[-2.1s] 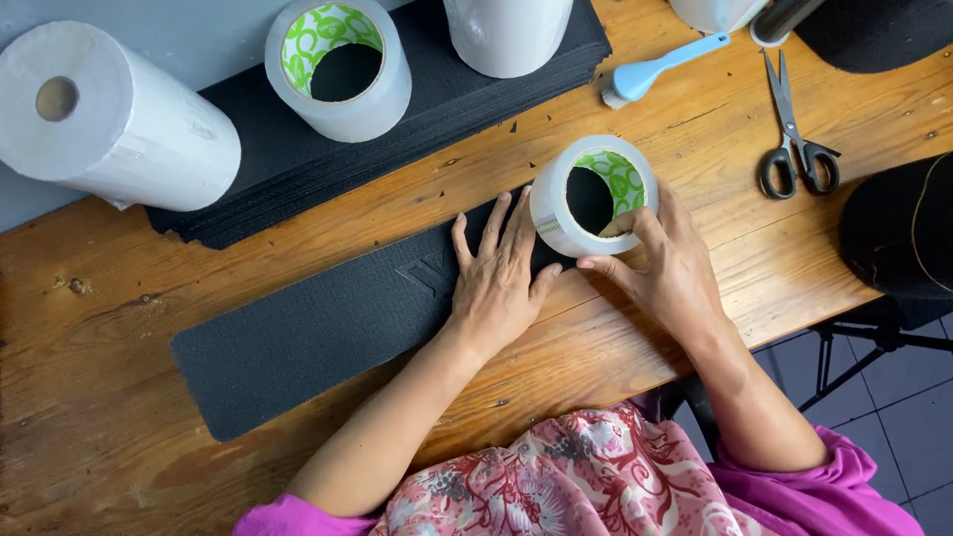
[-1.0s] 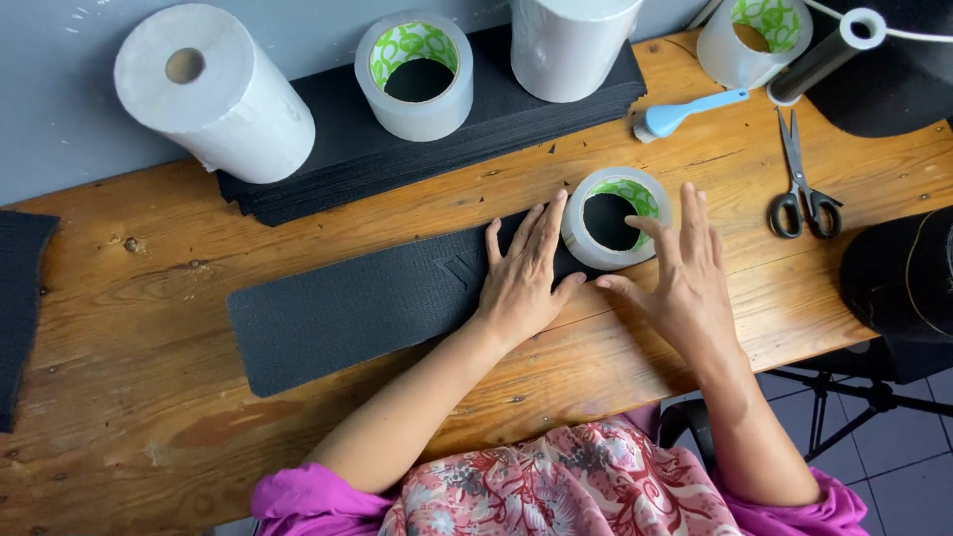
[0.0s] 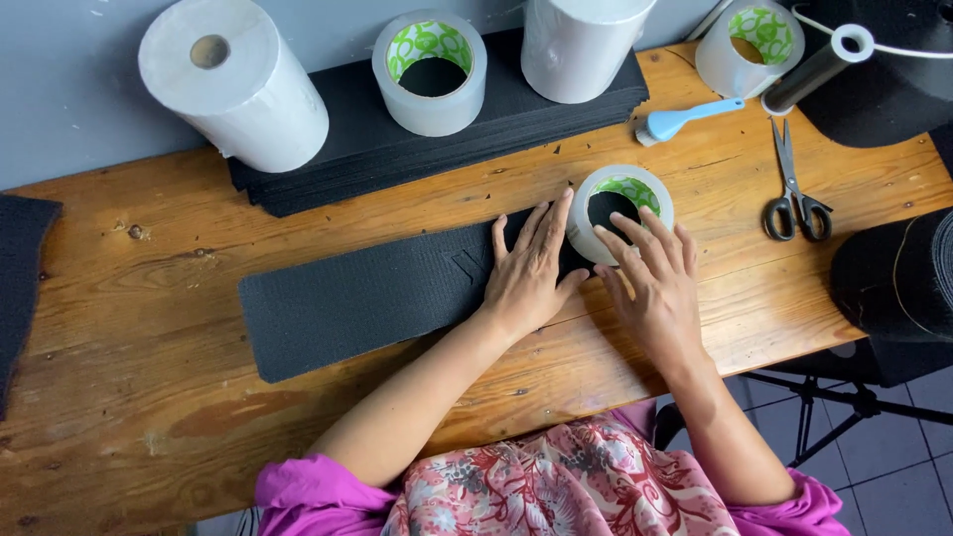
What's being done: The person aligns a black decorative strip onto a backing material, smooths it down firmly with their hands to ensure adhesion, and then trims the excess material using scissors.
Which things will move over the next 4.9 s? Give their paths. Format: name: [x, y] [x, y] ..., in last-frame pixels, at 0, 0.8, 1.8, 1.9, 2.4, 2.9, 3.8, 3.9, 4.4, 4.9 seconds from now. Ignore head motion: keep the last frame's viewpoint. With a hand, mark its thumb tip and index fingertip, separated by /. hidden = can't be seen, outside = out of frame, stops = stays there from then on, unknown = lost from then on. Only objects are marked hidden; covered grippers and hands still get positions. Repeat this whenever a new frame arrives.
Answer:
black strip with X logo: [448, 275] [448, 275] [470, 263] [473, 263] [473, 266] [471, 267] [481, 269] stops
rolled black backing band: hidden hidden [430, 328] [439, 329] [391, 353] [334, 353] [224, 352] [228, 346] [242, 331] [321, 295]
left hand: [585, 273]/[568, 192] [504, 281]/[525, 204] [425, 351]/[417, 343] [444, 337]/[438, 328] [402, 345]/[399, 319] [326, 377]/[295, 297] [313, 370]/[237, 319] [309, 366]/[237, 312] [317, 354]/[302, 301] [393, 324]/[376, 268]
right hand: [595, 265]/[597, 229] [555, 298]/[548, 263] [569, 289]/[537, 261] [569, 291]/[535, 262] [564, 291]/[536, 263] [561, 289]/[537, 262] [560, 288]/[536, 263] [560, 287]/[536, 262] [576, 282]/[554, 259] [641, 251]/[626, 235]

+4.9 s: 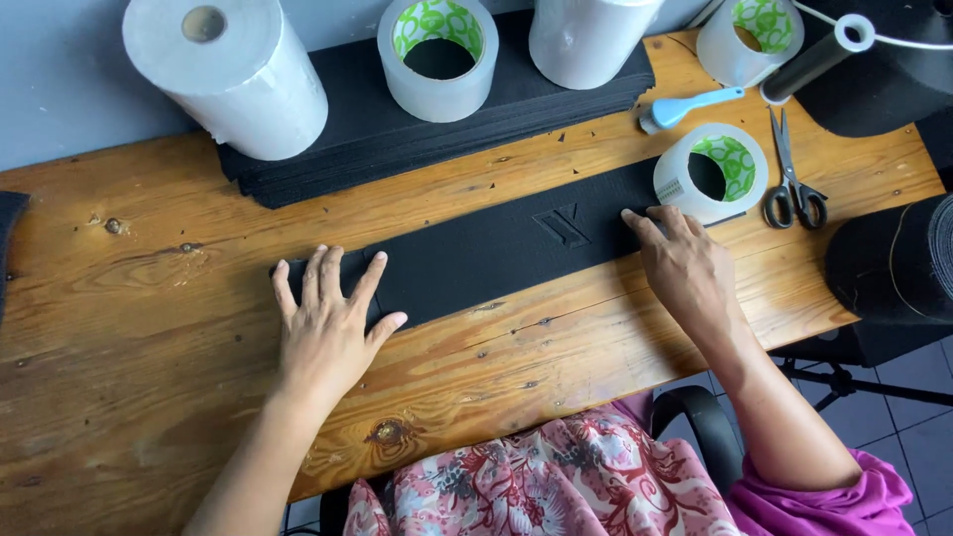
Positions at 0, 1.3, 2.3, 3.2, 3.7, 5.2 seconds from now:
rolled black backing band: [322, 290] [332, 310] stops
left hand: [398, 318]/[378, 260] [404, 327]/[381, 272] [402, 327]/[385, 276] [402, 327]/[371, 272] [382, 346]/[372, 266] [384, 342]/[378, 273]
right hand: [648, 238]/[632, 222] [440, 347]/[398, 274] [433, 337]/[397, 276] [426, 342]/[388, 279] stops

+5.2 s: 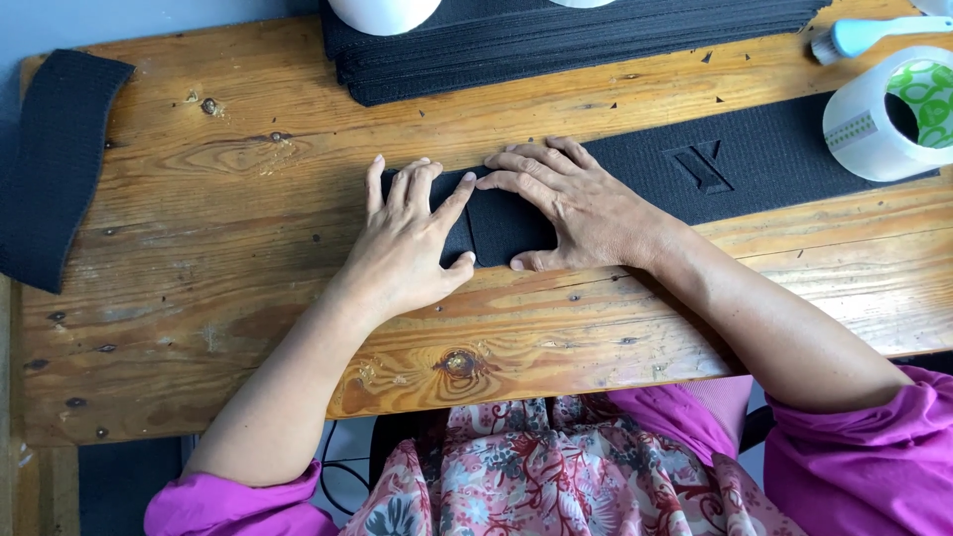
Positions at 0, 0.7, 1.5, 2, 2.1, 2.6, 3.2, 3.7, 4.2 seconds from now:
black strip with X logo: [685, 173] [700, 217] stops
left hand: [465, 261]/[470, 183] [494, 251]/[473, 176] [494, 249]/[473, 176] [494, 249]/[473, 176] [494, 249]/[473, 176] [500, 249]/[496, 170] [500, 250]/[502, 181] [494, 250]/[495, 185] [490, 250]/[493, 188]
right hand: [509, 272]/[488, 184] [627, 220]/[610, 139] [666, 244]/[653, 157] [648, 240]/[631, 155] [652, 213]/[644, 131] [634, 217]/[633, 142] [600, 234]/[594, 159] [576, 244]/[560, 182] [648, 195]/[626, 124]

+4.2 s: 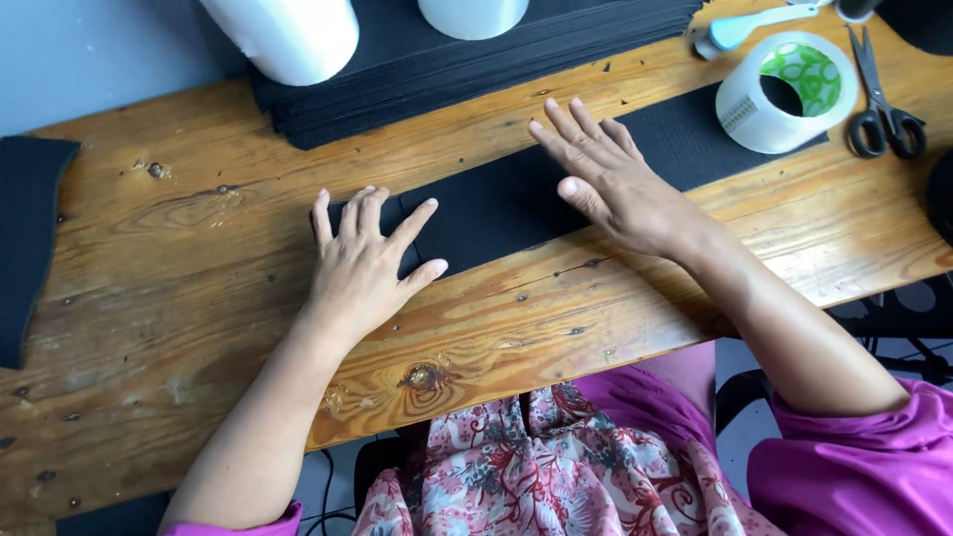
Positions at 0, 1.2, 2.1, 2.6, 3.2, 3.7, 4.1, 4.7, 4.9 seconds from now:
rolled black backing band: [369, 238] [370, 244] [363, 248] [336, 266] [338, 256] stops
left hand: [436, 264]/[430, 207] [424, 266]/[412, 208] [356, 224]/[331, 201] [355, 235]/[332, 208] [381, 236]/[395, 209] [396, 248]/[388, 202] [395, 246]/[387, 204] [395, 246]/[389, 202] [396, 247]/[388, 191]
right hand: [563, 192]/[534, 132] [459, 250]/[432, 203] [459, 249]/[428, 203] stops

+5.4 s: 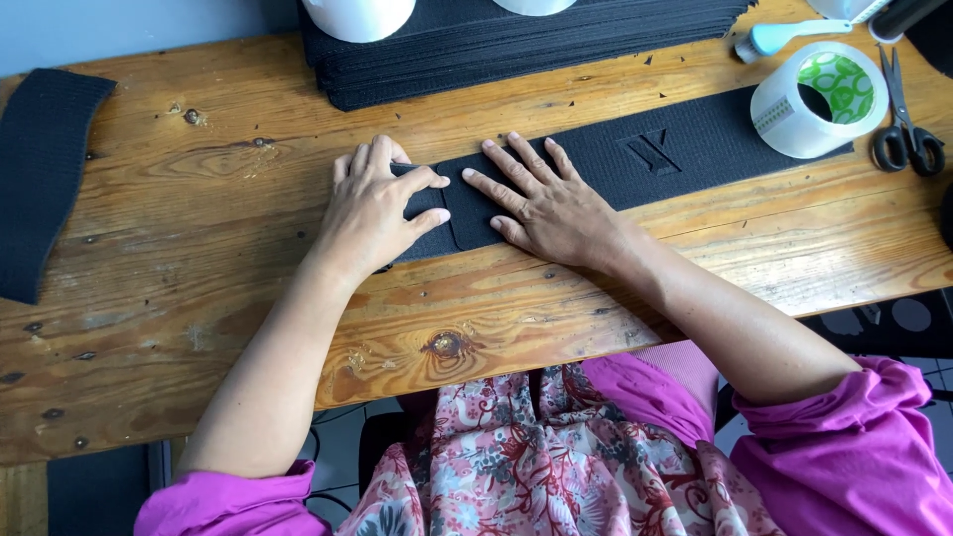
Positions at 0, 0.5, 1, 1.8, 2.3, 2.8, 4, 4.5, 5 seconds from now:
rolled black backing band: [387, 217] [395, 216] [396, 214] [406, 212] [398, 217] [397, 217] [408, 208] [407, 210] [411, 217]
black-handled scissors: [901, 121] [901, 121] [901, 121] [896, 139] [861, 230] [866, 260] [590, 265] [552, 325] [522, 334]
left hand: [438, 213]/[434, 189] [449, 216]/[439, 189] [447, 218]/[441, 185] [454, 219]/[444, 183] stops
right hand: [495, 222]/[467, 174] [496, 225]/[468, 175] [498, 222]/[472, 170] [862, 174]/[890, 173] [854, 269]/[877, 259] [870, 299]/[903, 292] [613, 291]/[592, 334] [564, 334]/[572, 391] [525, 345]/[542, 401]

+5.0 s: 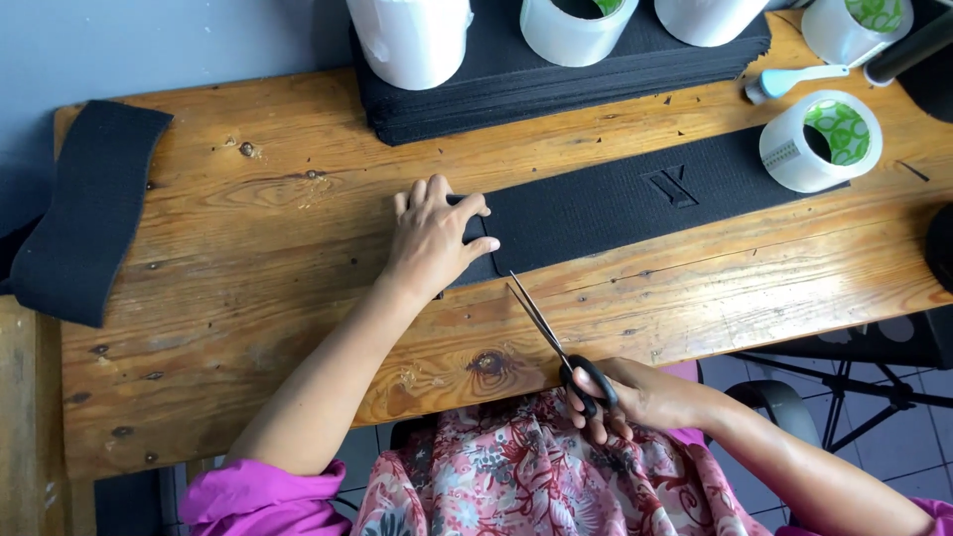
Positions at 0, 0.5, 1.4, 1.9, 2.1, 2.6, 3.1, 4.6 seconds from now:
rolled black backing band: [451, 246] [449, 261] [450, 265] stops
black-handled scissors: [566, 359] [553, 359] [558, 362] [542, 358] [532, 353] [522, 343] [522, 346] [518, 332]
left hand: [493, 246]/[480, 211] [501, 249]/[464, 195] [500, 252]/[478, 224] [499, 254]/[481, 208] [498, 256]/[478, 197] [497, 255]/[480, 198] [498, 248]/[477, 205] [490, 224]/[479, 208]
right hand: [571, 370]/[582, 418] [565, 371]/[573, 419] [566, 383]/[567, 429] [548, 375]/[548, 413] [540, 368]/[540, 405] [527, 358]/[529, 398] [528, 362]/[529, 401] [522, 348]/[525, 393]

